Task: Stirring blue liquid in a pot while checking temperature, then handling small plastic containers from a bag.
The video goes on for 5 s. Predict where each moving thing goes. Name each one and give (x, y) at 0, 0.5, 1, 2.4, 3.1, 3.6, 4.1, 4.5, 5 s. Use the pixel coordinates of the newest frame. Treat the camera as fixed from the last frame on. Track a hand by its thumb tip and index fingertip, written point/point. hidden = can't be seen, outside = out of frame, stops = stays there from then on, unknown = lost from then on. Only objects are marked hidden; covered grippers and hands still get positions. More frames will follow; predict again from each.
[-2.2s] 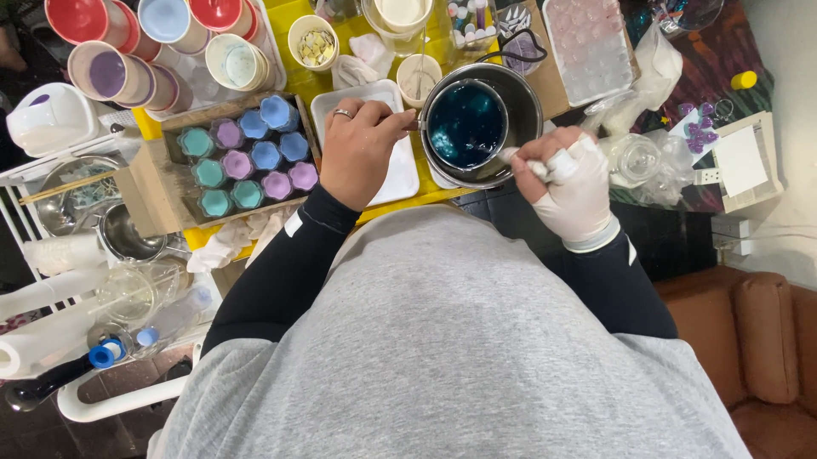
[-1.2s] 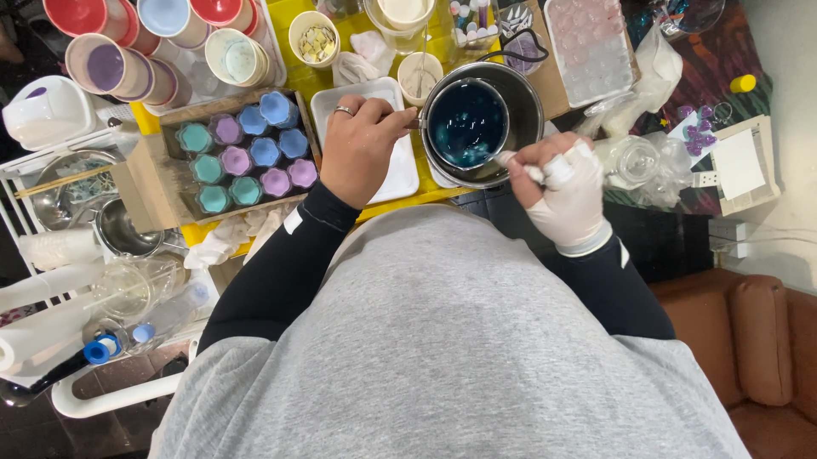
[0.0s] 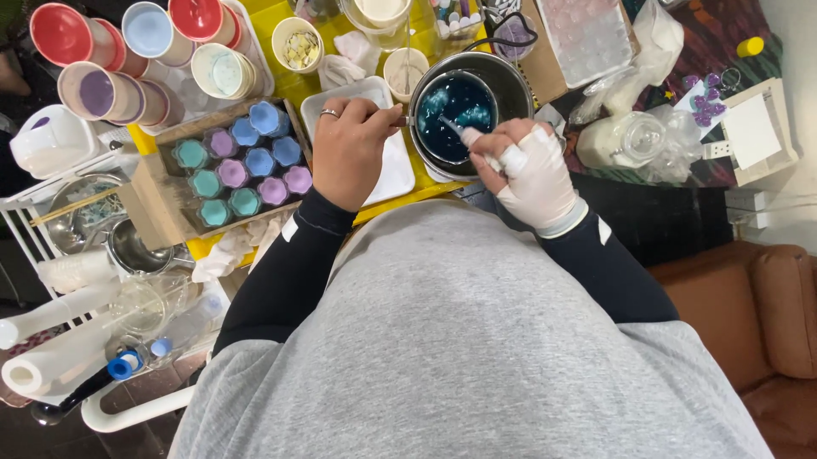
metal stirring spoon with white wrapped handle: (471, 138) (493, 154) (495, 132) (503, 136) (504, 137) (497, 132) (508, 128) (507, 148) (504, 128)
right hand: (476, 158)/(473, 145) (500, 163)/(506, 161) (498, 147)/(505, 144) (511, 144)/(519, 143) (514, 141)/(522, 142) (511, 144)/(518, 143) (526, 139)/(534, 141) (521, 146)/(528, 154) (514, 137)/(521, 137)

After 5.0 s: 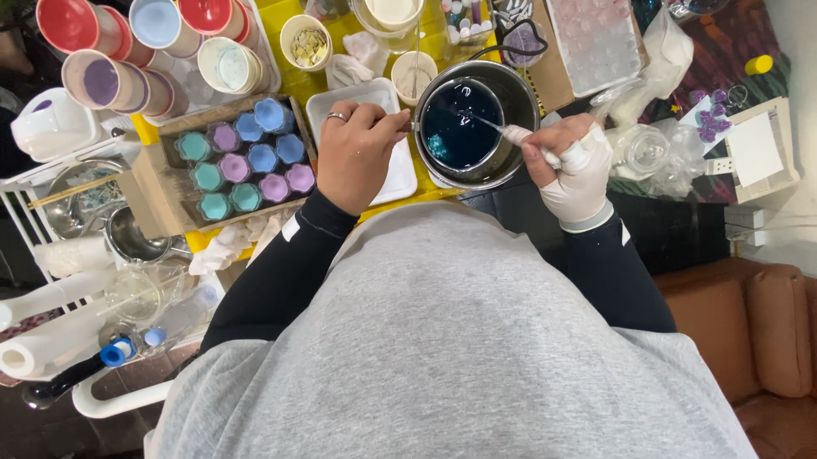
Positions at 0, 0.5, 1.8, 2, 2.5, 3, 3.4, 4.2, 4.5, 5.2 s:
metal stirring spoon with white wrapped handle: (513, 134) (516, 137) (516, 145) (509, 161) (516, 126) (506, 158) (513, 132) (514, 134) (511, 155) (509, 130)
right hand: (523, 144)/(530, 144) (535, 146)/(540, 148) (521, 152)/(528, 156) (523, 157)/(528, 164) (520, 145)/(527, 140) (521, 156)/(523, 161) (512, 150)/(521, 142) (514, 150)/(522, 148) (520, 152)/(530, 159) (507, 153)/(520, 139)

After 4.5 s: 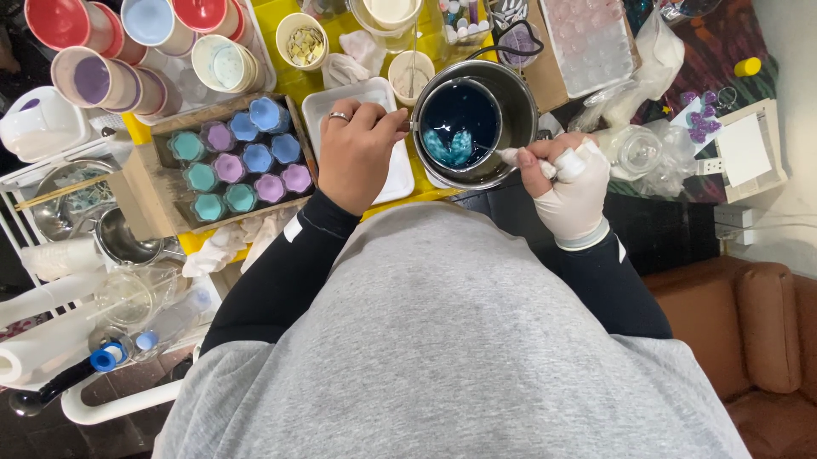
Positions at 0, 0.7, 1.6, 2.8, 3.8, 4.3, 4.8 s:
metal stirring spoon with white wrapped handle: (509, 157) (508, 132) (450, 146) (473, 161) (515, 117) (522, 132) (527, 144)
left hand: (401, 133)/(404, 113) (403, 133)/(404, 111) (372, 122)/(357, 109) (359, 132)/(346, 118) (382, 125)/(366, 109) (392, 125)/(377, 109) (397, 120)/(381, 104)
right hand: (519, 154)/(528, 161) (506, 154)/(519, 140) (449, 176)/(451, 151) (486, 171)/(496, 168) (514, 128)/(524, 122) (533, 131)/(537, 126) (537, 151)/(544, 149)

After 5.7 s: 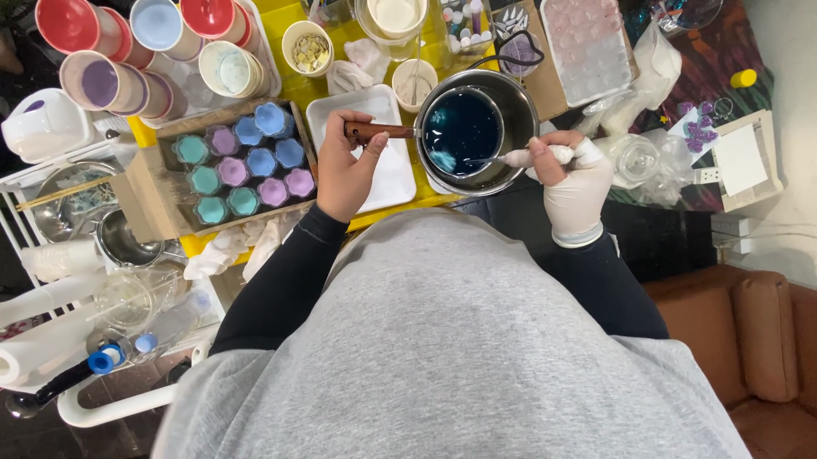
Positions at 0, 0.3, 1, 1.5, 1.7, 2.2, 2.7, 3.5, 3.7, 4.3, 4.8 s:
metal stirring spoon with white wrapped handle: (516, 158) (519, 142) (508, 158) (521, 138) (511, 130) (511, 157) (512, 131) (533, 141) (533, 141) (535, 139) (520, 148)
right hand: (536, 145)/(534, 146) (542, 147)/(545, 144) (520, 155)/(523, 153) (544, 146)/(545, 143) (521, 146)/(527, 139) (528, 149)/(527, 147) (527, 146)/(530, 139) (573, 127)/(569, 132) (569, 124)/(564, 129) (570, 120)/(565, 125) (554, 143)/(554, 140)

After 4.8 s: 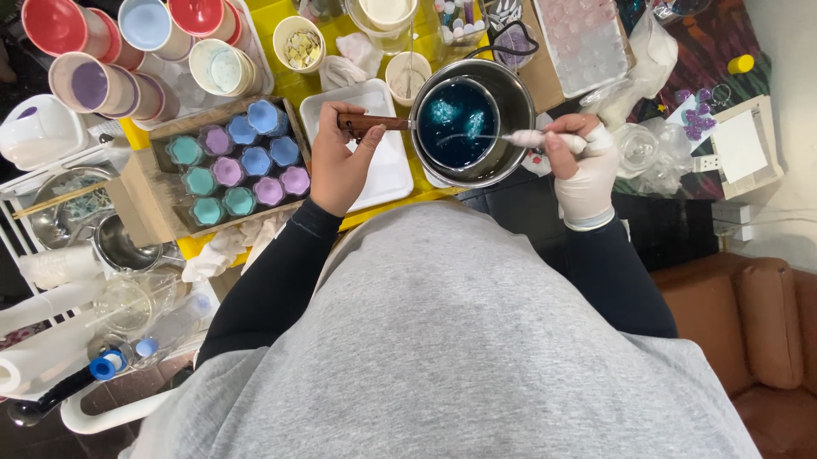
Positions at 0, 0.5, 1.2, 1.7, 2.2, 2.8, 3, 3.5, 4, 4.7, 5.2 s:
metal stirring spoon with white wrapped handle: (518, 138) (519, 137) (540, 139) (557, 129) (520, 130) (545, 127) (542, 128) (533, 137) (529, 135) (524, 164) (513, 127)
right hand: (552, 131)/(553, 128) (545, 150)/(557, 135) (572, 146)/(584, 138) (594, 121)/(595, 112) (536, 114)/(542, 118) (565, 115)/(576, 119) (560, 120)/(570, 123) (553, 139)/(560, 137) (550, 148)/(558, 146) (526, 169)/(539, 179) (519, 138)/(535, 135)

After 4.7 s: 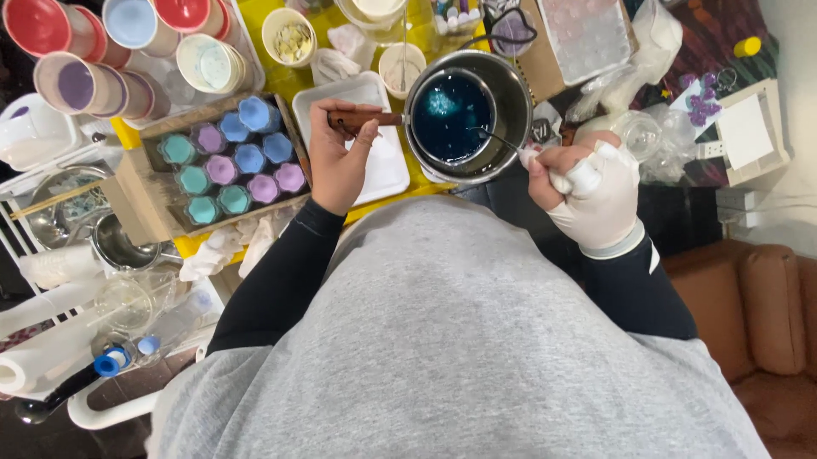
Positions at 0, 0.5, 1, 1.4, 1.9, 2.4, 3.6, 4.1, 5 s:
metal stirring spoon with white wrapped handle: (529, 156) (516, 118) (515, 124) (511, 121) (525, 124) (525, 125) (515, 129) (501, 142) (475, 176)
right hand: (530, 161)/(543, 170) (522, 129)/(538, 126) (547, 119)/(552, 117) (540, 113)/(544, 113) (559, 116)/(562, 118) (557, 119)/(561, 119) (527, 136)/(544, 139) (526, 133)/(530, 133) (469, 198)/(480, 183)

